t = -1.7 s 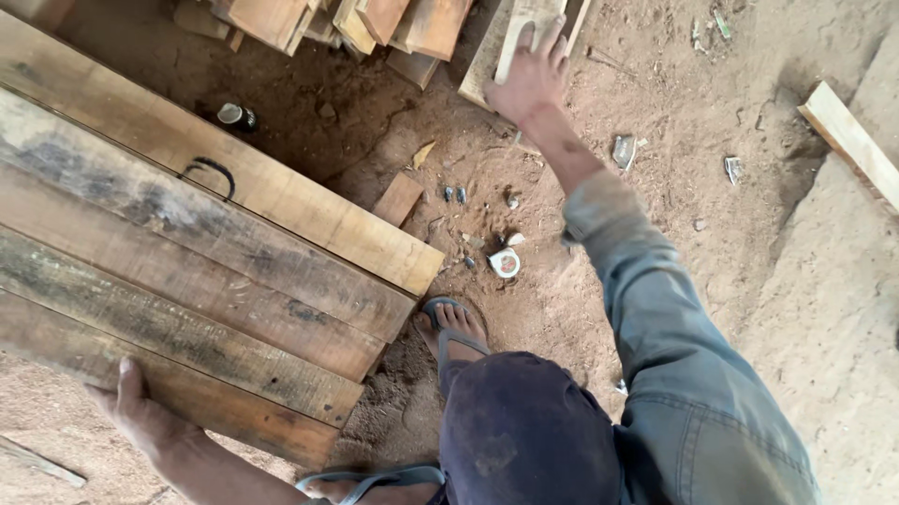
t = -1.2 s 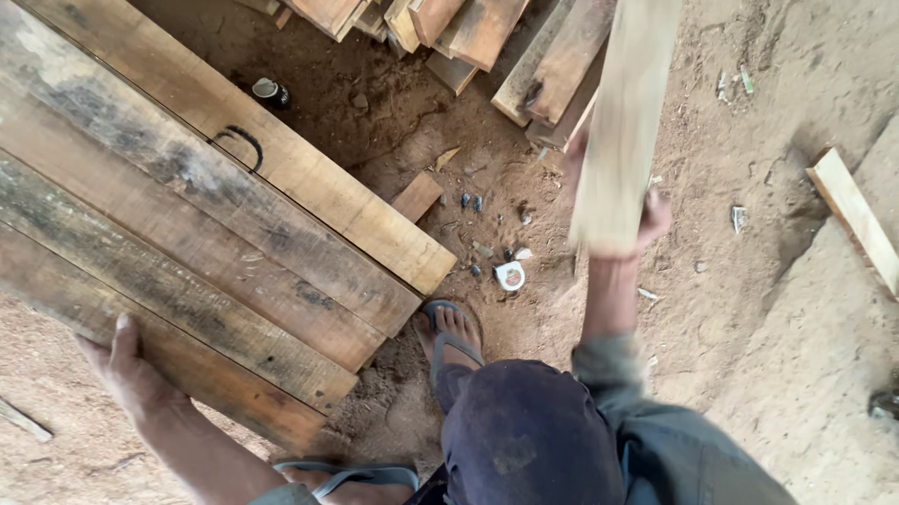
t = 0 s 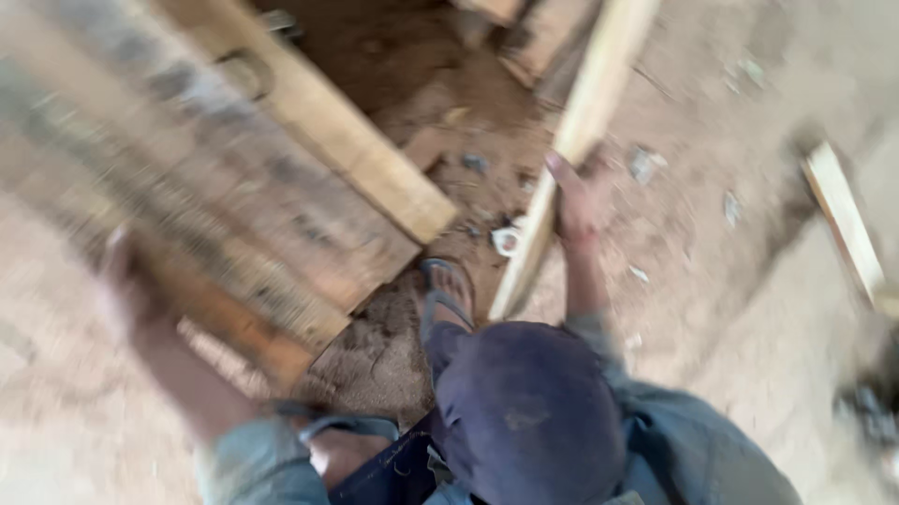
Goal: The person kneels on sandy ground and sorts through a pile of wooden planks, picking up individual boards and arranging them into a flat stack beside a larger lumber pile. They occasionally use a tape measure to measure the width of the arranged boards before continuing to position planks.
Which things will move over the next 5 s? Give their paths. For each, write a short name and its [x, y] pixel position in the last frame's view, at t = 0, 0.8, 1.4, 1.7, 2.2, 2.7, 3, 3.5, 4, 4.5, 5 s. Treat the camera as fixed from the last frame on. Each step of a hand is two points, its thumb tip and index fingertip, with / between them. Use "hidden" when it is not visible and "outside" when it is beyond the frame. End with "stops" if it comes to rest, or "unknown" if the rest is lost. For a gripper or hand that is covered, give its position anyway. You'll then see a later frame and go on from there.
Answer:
pale cream wooden plank: [579, 140] [176, 138] [160, 161] [134, 208] [149, 199] [138, 234] stops
orange-brown wooden plank: [148, 274] [124, 221] [162, 250] [174, 258] [190, 261] [184, 252] [180, 252] [148, 252] stops
white and blue tape measure: [506, 241] [506, 241] [506, 241] [506, 241] [506, 241] [506, 241] [517, 219] [489, 177] [392, 85] [332, 86] [268, 88]
left hand: [120, 233]/[105, 231] [133, 220]/[70, 216] [138, 224]/[71, 220] [140, 235]/[63, 221] [133, 221]/[67, 222] [139, 226]/[94, 231] [129, 217]/[83, 229] [419, 187]/[414, 181] [148, 202]/[122, 216] [209, 207]/[102, 254] [209, 206]/[86, 258]
right hand: [551, 159]/[579, 139] [311, 135]/[330, 46] [286, 130]/[299, 28] [352, 169]/[344, 87] [365, 152]/[341, 91] [461, 184]/[453, 167] [502, 254]/[491, 228] [484, 172]/[466, 141] [363, 92]/[371, 88] [309, 94]/[327, 92] [253, 103]/[262, 90]

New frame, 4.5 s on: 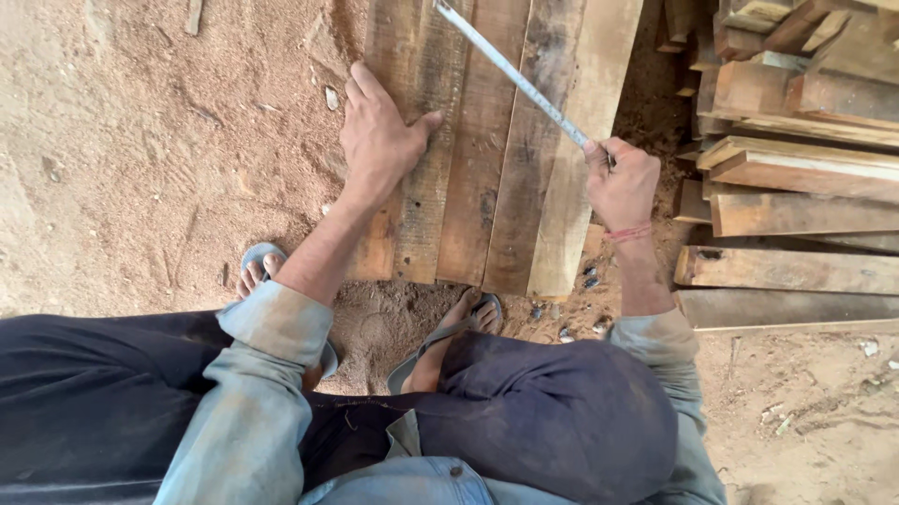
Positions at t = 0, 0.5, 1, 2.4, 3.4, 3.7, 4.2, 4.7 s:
orange-brown wooden plank: [386, 105] [386, 105] [386, 105] [384, 86] outside outside [644, 182] [740, 335]
white and blue tape measure: [607, 159] [574, 113] [651, 130] [605, 281] hidden hidden [529, 361] [529, 361]
left hand: [440, 118]/[349, 61] [442, 118]/[340, 52] [428, 129]/[335, 58] [409, 121]/[349, 82] [344, 92]/[338, 83] [321, 103]/[312, 70] [514, 259]/[511, 262] [535, 383]/[571, 332]
right hand: [587, 143]/[594, 153] [553, 106]/[563, 104] [623, 119]/[633, 127] [608, 258]/[593, 266] [540, 308]/[545, 307] [526, 326]/[537, 321] [540, 306]/[587, 238] [676, 314]/[680, 316]

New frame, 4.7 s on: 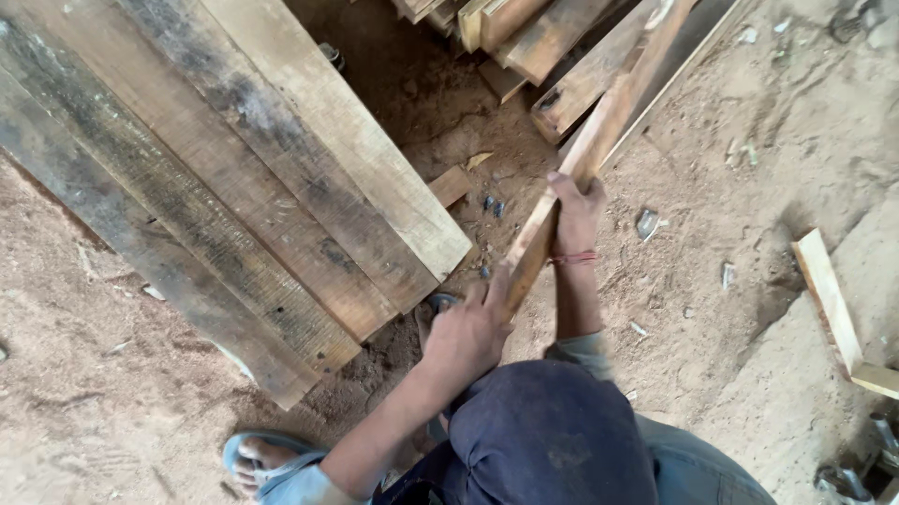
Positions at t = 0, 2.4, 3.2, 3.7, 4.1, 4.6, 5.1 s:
orange-brown wooden plank: [593, 147] [569, 139] stops
yellowish plank with a dark end: hidden hidden hidden outside outside outside [661, 34]
left hand: [507, 330]/[494, 265] [473, 351]/[483, 326] [478, 348]/[489, 321] [479, 352]/[492, 327] [489, 352]/[502, 342] [483, 339]/[490, 331] [462, 277]/[467, 261]
right hand: [556, 170]/[566, 165] outside outside outside [611, 112]/[651, 57] [610, 81]/[606, 45] [548, 204]/[567, 169]

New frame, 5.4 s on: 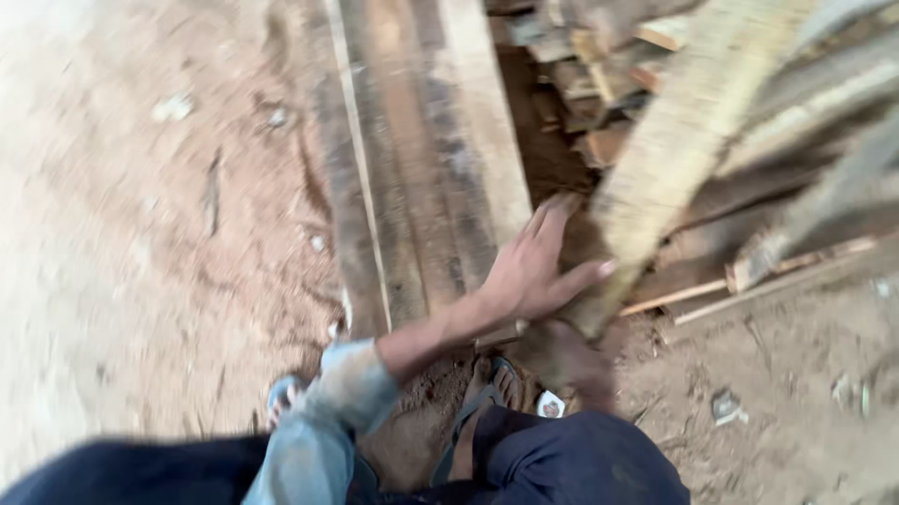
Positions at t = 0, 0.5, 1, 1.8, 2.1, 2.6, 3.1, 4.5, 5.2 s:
pale cream wooden plank: [485, 126] [485, 126] [485, 126] [494, 123] [490, 112] [497, 125] [492, 120] [505, 160] [505, 160]
yellowish plank with a dark end: [681, 140] [352, 171] [343, 170] [349, 164] [341, 137] [345, 149] [331, 126] [333, 134] [350, 188]
left hand: [605, 265]/[564, 185] [384, 208]/[329, 184] [375, 198]/[310, 177] [391, 211]/[313, 172] [388, 206]/[317, 175] [387, 198]/[328, 185] [382, 220]/[330, 189] [397, 199]/[328, 167] [363, 206]/[322, 198]
right hand: [571, 316]/[548, 301] [413, 309]/[408, 286] [487, 283]/[486, 272] [505, 202]/[514, 157] [504, 198]/[513, 158] [513, 222]/[526, 193] [501, 234]/[516, 205] [532, 200]/[547, 189] [516, 199]/[559, 164]

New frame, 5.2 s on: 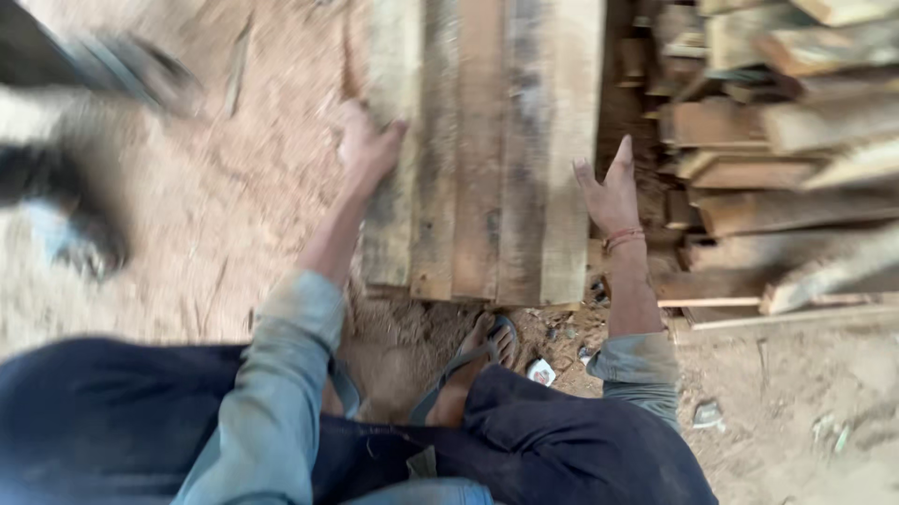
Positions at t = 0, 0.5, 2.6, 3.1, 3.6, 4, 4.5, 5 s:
pale cream wooden plank: [573, 119] [571, 122] [558, 197] stops
yellowish plank with a dark end: [393, 98] [395, 143] hidden hidden [387, 204] [387, 204] [383, 197] [398, 179]
white and blue tape measure: [541, 372] [541, 372] [541, 372] [536, 381] [592, 331] [601, 291] [599, 201] [614, 176]
right hand: [572, 156]/[630, 128] [555, 170]/[575, 153] [600, 327]/[606, 315] [523, 391]/[539, 362] [581, 340]/[591, 309] [584, 293]/[585, 286] [600, 189]/[596, 201] [608, 173]/[610, 176]

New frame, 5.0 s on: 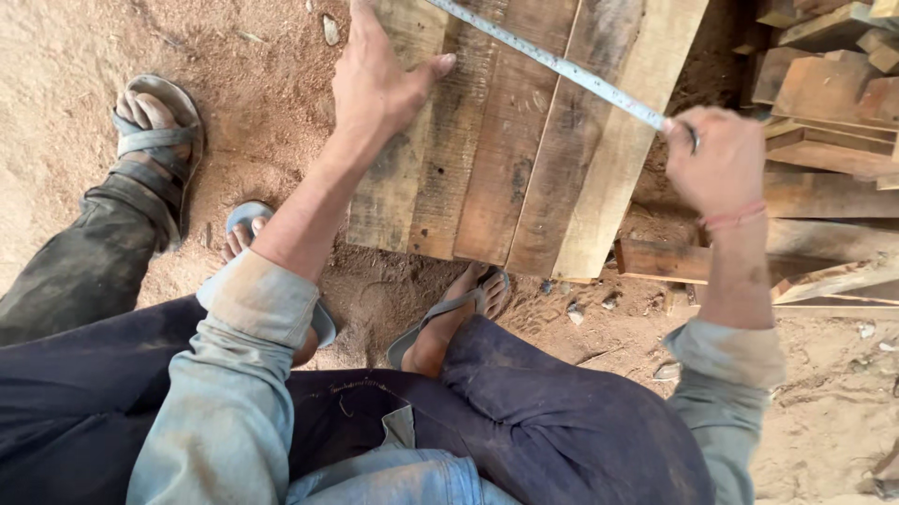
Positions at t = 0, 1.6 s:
yellowish plank with a dark end: [405, 77] [364, 8]
left hand: [447, 57]/outside [413, 74]/outside
right hand: [674, 125]/[674, 129] [666, 144]/[671, 152]

